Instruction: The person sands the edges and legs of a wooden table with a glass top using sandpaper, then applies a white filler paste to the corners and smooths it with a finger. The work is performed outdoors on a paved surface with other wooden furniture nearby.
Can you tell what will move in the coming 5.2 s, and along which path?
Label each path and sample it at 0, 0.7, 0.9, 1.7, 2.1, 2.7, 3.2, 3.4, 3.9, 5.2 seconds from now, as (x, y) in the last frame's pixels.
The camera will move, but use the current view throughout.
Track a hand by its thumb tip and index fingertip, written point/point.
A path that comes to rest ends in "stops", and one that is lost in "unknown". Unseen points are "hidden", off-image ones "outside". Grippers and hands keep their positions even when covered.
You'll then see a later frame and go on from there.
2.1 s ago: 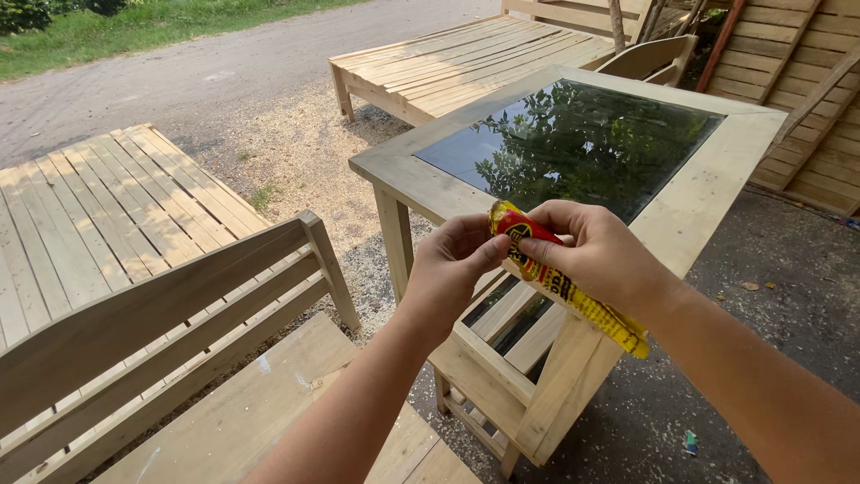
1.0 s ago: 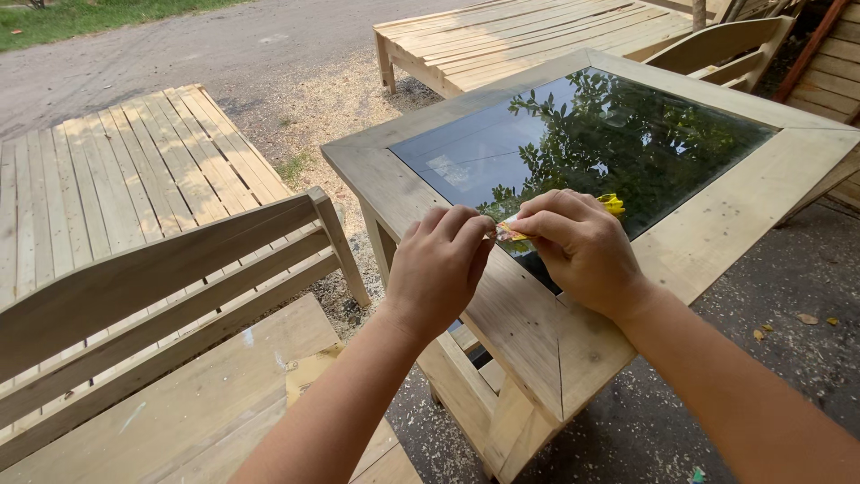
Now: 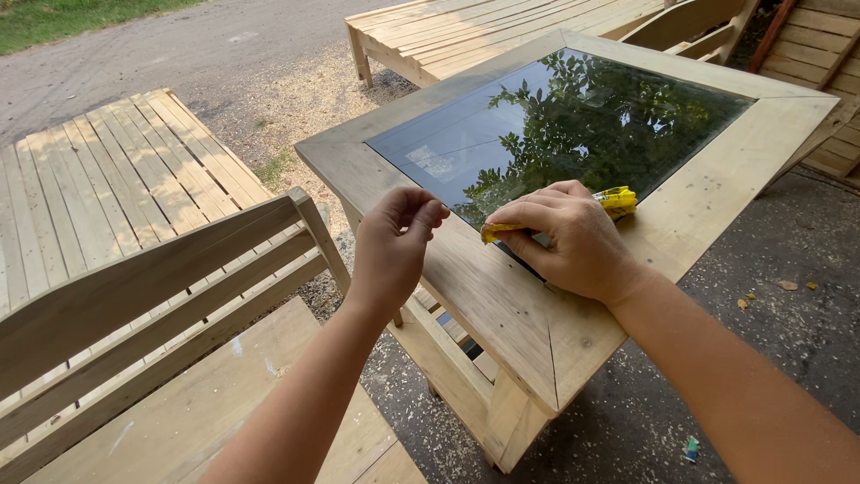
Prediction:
yellow filler paste tube: (559, 218) (557, 221) (557, 221) (628, 254) (674, 276) (624, 306) (621, 317) (625, 312) (668, 317) (671, 357)
left hand: (439, 204)/(441, 202) (472, 231)/(469, 225) (472, 229)/(470, 228) (483, 263)/(479, 232) (501, 307)/(491, 263) (522, 311)/(524, 268) (545, 301)/(540, 270) (551, 293)/(537, 259) (511, 348)/(545, 298) (507, 419)/(552, 382)
right hand: (503, 235)/(493, 224) (497, 239)/(490, 227) (501, 237)/(493, 227) (553, 266)/(526, 245) (568, 288)/(544, 261) (577, 290)/(555, 273) (572, 291)/(549, 274) (572, 286)/(553, 274) (599, 288)/(599, 282) (606, 305)/(599, 307)

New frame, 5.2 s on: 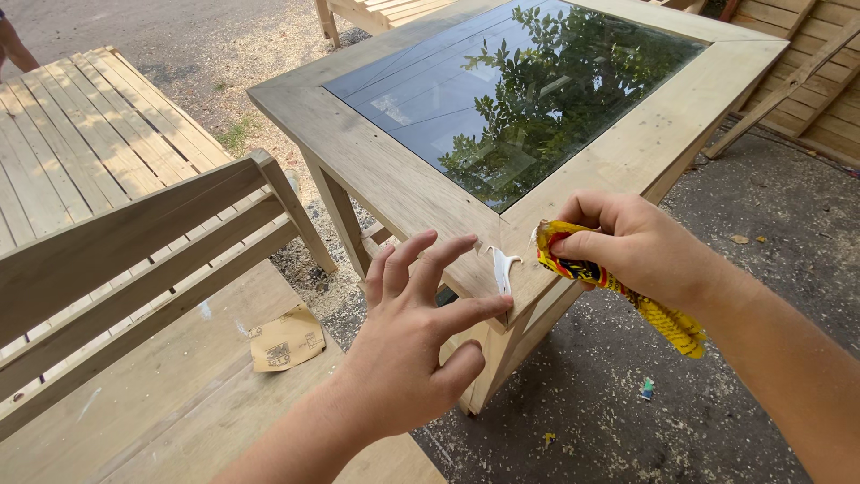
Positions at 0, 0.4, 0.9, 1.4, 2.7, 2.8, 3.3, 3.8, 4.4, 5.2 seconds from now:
yellow filler paste tube: (619, 286) (613, 252) (602, 232) (602, 233) (597, 234) (597, 234) (594, 236) stops
left hand: (465, 348)/(507, 312) (470, 307)/(488, 239) (473, 308)/(491, 251) (466, 312)/(499, 258) (466, 301)/(500, 277) (477, 266)/(508, 250) (484, 227)/(513, 249) (474, 232)/(510, 261) (485, 291)/(518, 301) (495, 339)/(512, 306)
right hand: (562, 242)/(556, 245) (584, 197)/(568, 198) (563, 168)/(551, 171) (557, 171)/(547, 176) (552, 174)/(542, 180) (552, 173)/(541, 178) (548, 175)/(539, 184) (544, 179)/(534, 185) (550, 170)/(538, 174) (551, 168)/(539, 171)

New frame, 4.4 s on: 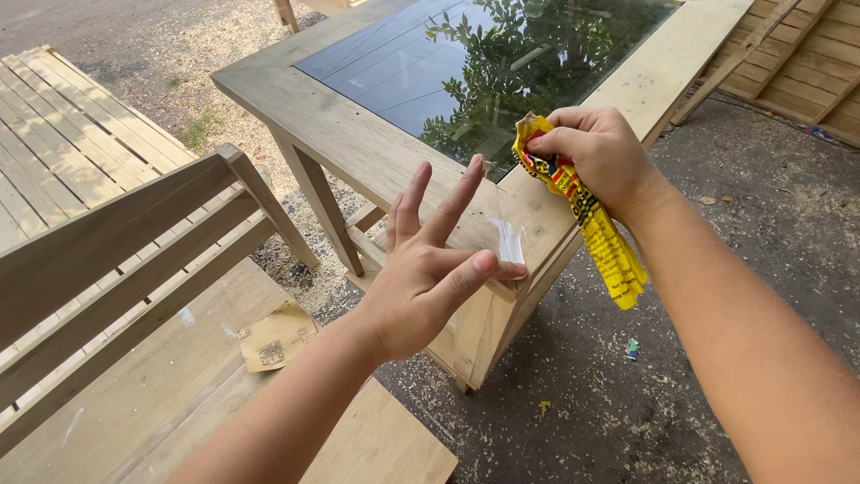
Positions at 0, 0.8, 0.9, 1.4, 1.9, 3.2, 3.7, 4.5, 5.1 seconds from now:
left hand: (488, 262)/(518, 271) (502, 309)/(513, 277) (502, 313)/(515, 284) (486, 282)/(500, 250) (516, 337)/(510, 283) (448, 247)/(504, 255) (472, 216)/(514, 236) (465, 237)/(514, 266) (457, 197)/(493, 213)

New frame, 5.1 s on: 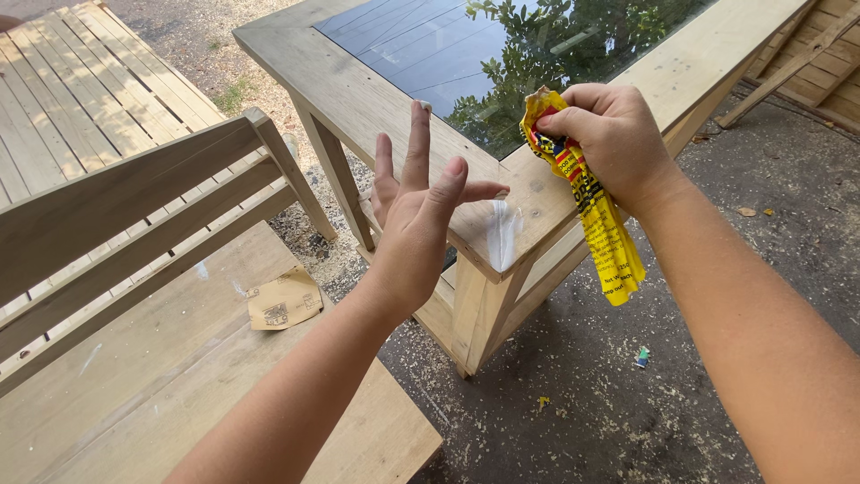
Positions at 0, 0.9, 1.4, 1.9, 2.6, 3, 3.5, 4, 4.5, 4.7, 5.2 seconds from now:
left hand: (458, 171)/(500, 194) (461, 231)/(499, 240) (467, 264)/(503, 269) (455, 193)/(499, 196) (466, 220)/(509, 232) (465, 241)/(512, 256) (454, 177)/(497, 180) (471, 208)/(509, 204) (466, 225)/(517, 249) (466, 193)/(512, 199) (459, 225)/(498, 235)

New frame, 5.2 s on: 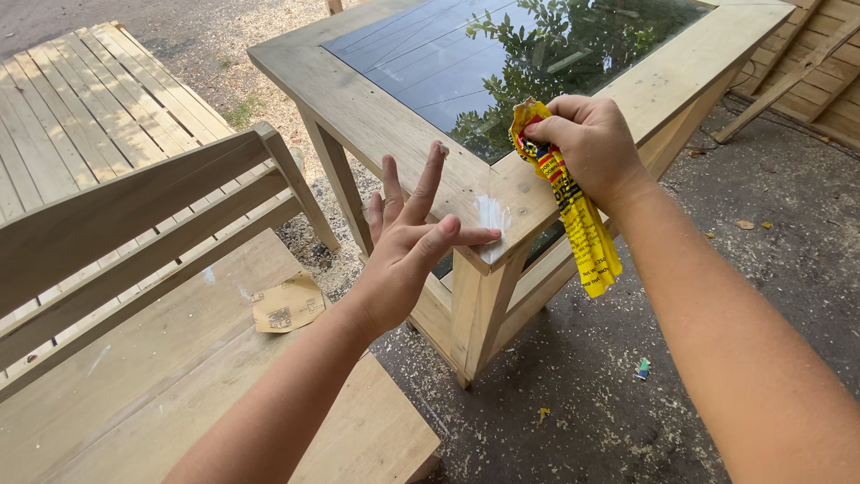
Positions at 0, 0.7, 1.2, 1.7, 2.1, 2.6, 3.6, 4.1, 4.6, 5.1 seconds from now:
yellow filler paste tube: (567, 194) (565, 192) (568, 188) (570, 191) (573, 188) (572, 186) (568, 181) (567, 180) (566, 183) (554, 208)
left hand: (453, 225)/(492, 236) (449, 207)/(498, 222) (450, 179)/(500, 193) (462, 194)/(504, 216) (433, 224)/(496, 251) (505, 318)/(493, 241) (508, 322)/(499, 266) (474, 314)/(490, 270) (482, 295)/(507, 253) (477, 295)/(505, 253)
right hand: (533, 126)/(525, 133) (530, 124)/(520, 132) (533, 119)/(524, 129) (535, 119)/(527, 128) (536, 117)/(528, 126) (536, 117)/(527, 125) (534, 110)/(524, 117) (536, 107)/(524, 115) (533, 109)/(524, 121) (564, 142)/(553, 146)

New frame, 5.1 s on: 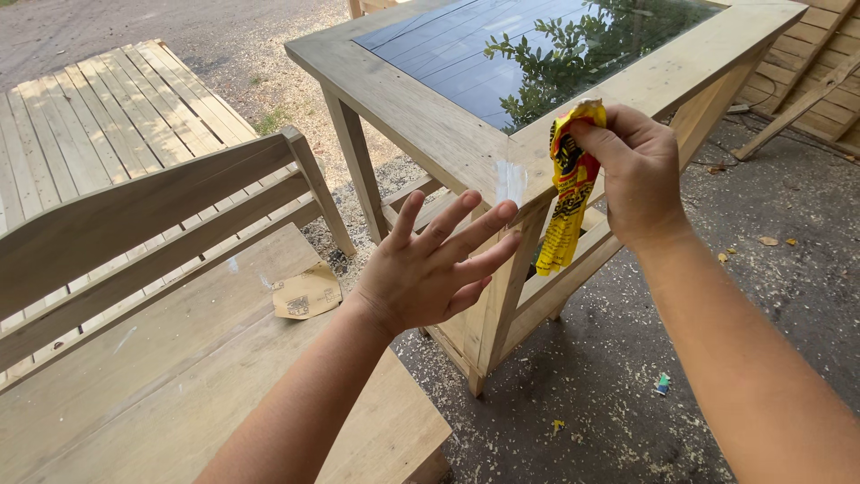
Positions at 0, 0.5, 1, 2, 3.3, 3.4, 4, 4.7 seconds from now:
yellow filler paste tube: (571, 188) (582, 280) (561, 299) (613, 292) (588, 305) (587, 305) (580, 308) (571, 307)
left hand: (493, 275)/(522, 231) (475, 268)/(484, 227) (525, 275)/(509, 224) (571, 290)/(577, 242) (473, 271)/(492, 227) (468, 262)/(496, 220) (477, 250)/(507, 213) (455, 268)/(479, 223)
right hand: (582, 123)/(570, 127) (562, 213)/(545, 216) (552, 259)/(534, 250) (602, 262)/(583, 251) (573, 257)/(589, 236) (572, 253)/(586, 239) (561, 259)/(567, 241) (559, 266)/(537, 240)

